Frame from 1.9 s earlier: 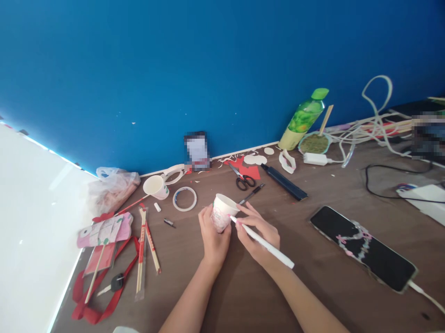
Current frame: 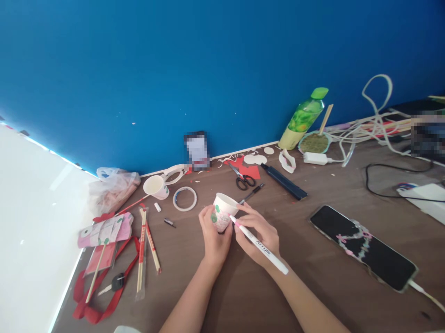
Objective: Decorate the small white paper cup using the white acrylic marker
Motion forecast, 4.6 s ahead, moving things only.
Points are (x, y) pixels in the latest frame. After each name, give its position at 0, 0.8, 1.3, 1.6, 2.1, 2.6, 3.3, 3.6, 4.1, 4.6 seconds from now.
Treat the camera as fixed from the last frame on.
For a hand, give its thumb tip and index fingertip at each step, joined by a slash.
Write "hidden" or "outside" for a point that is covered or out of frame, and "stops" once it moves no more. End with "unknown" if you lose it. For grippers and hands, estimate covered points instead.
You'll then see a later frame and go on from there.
left hand: (228, 219)/(216, 206) (229, 220)/(216, 205) (229, 221)/(216, 206) (229, 221)/(216, 205) (225, 221)/(218, 204) (226, 221)/(218, 203) (219, 223)/(220, 205) stops

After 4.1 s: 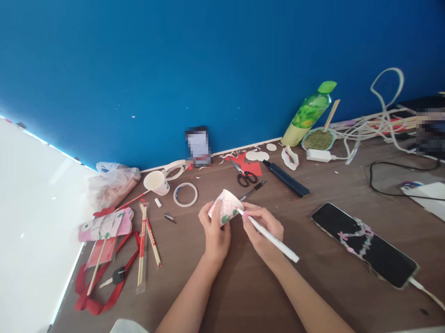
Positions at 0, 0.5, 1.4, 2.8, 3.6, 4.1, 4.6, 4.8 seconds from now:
white paper cup with green and pink pattern: (226, 206) (225, 206) (229, 207) (228, 207) (228, 210) (222, 206) (218, 202) (216, 203)
white acrylic marker: (268, 235) (268, 235) (269, 235) (283, 232) (279, 238) (281, 229) (256, 222) (243, 222)
left hand: (221, 219)/(220, 200) (223, 218)/(218, 199) (226, 217)/(220, 201) (234, 217)/(218, 200) (216, 201)/(233, 204) (210, 199)/(228, 202) (222, 208)/(210, 192) (221, 209)/(207, 194)
right hand: (243, 215)/(244, 217) (242, 217)/(243, 219) (244, 217)/(245, 216) (255, 211)/(256, 211) (254, 216)/(253, 215) (262, 207)/(258, 203) (233, 215)/(241, 200) (223, 221)/(230, 204)

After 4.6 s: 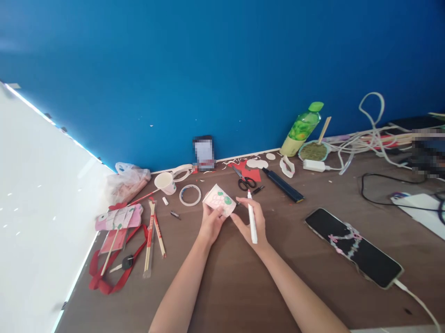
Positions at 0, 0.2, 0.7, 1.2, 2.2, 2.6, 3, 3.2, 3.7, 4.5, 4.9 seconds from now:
white acrylic marker: (252, 218) (241, 219) (248, 214) (249, 231) (255, 233) (254, 232) (255, 231) (255, 230) (251, 238) stops
left hand: (223, 205)/(213, 192) (221, 206)/(210, 194) (229, 219)/(203, 193) (215, 219)/(203, 194) (217, 221)/(211, 198) stops
right hand: (232, 212)/(239, 199) (223, 217)/(230, 202) (232, 210)/(233, 203) (236, 219)/(229, 215) (230, 222)/(235, 227) (230, 221)/(234, 226) (230, 221)/(235, 225) (231, 219)/(235, 225) (228, 225)/(229, 226) stops

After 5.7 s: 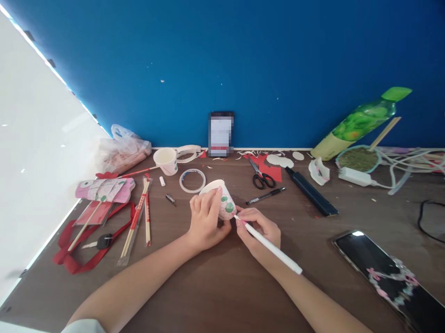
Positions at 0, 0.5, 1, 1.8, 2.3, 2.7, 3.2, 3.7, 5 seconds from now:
white acrylic marker: (268, 244) (269, 244) (272, 240) (272, 239) (277, 240) (273, 242) (275, 243) (275, 243) (279, 240)
right hand: (237, 221)/(238, 223) (238, 220)/(240, 222) (239, 216)/(242, 220) (241, 215)/(242, 218) (245, 214)/(247, 216) (241, 218)/(244, 222) (242, 219)/(243, 224) (242, 218)/(244, 223) (245, 214)/(248, 220)

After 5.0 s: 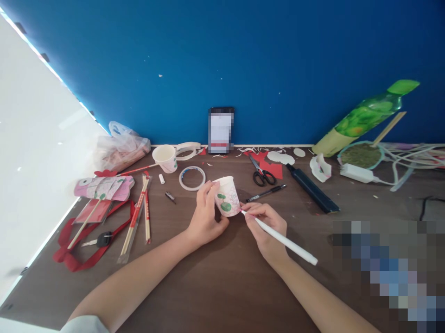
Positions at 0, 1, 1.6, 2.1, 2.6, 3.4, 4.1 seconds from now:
right hand: (245, 211)/(248, 217) (244, 212)/(247, 218) (243, 213)/(245, 217) (244, 212)/(246, 216) (250, 209)/(250, 208) (243, 215)/(247, 218) (244, 214)/(248, 217)

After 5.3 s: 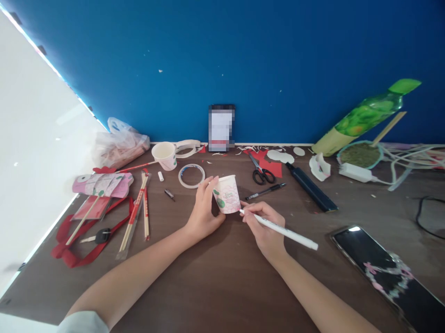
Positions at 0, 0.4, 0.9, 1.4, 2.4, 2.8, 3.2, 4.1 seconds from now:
left hand: (220, 208)/(219, 178) (219, 209)/(219, 178) (219, 209)/(220, 178) (234, 215)/(214, 179) stops

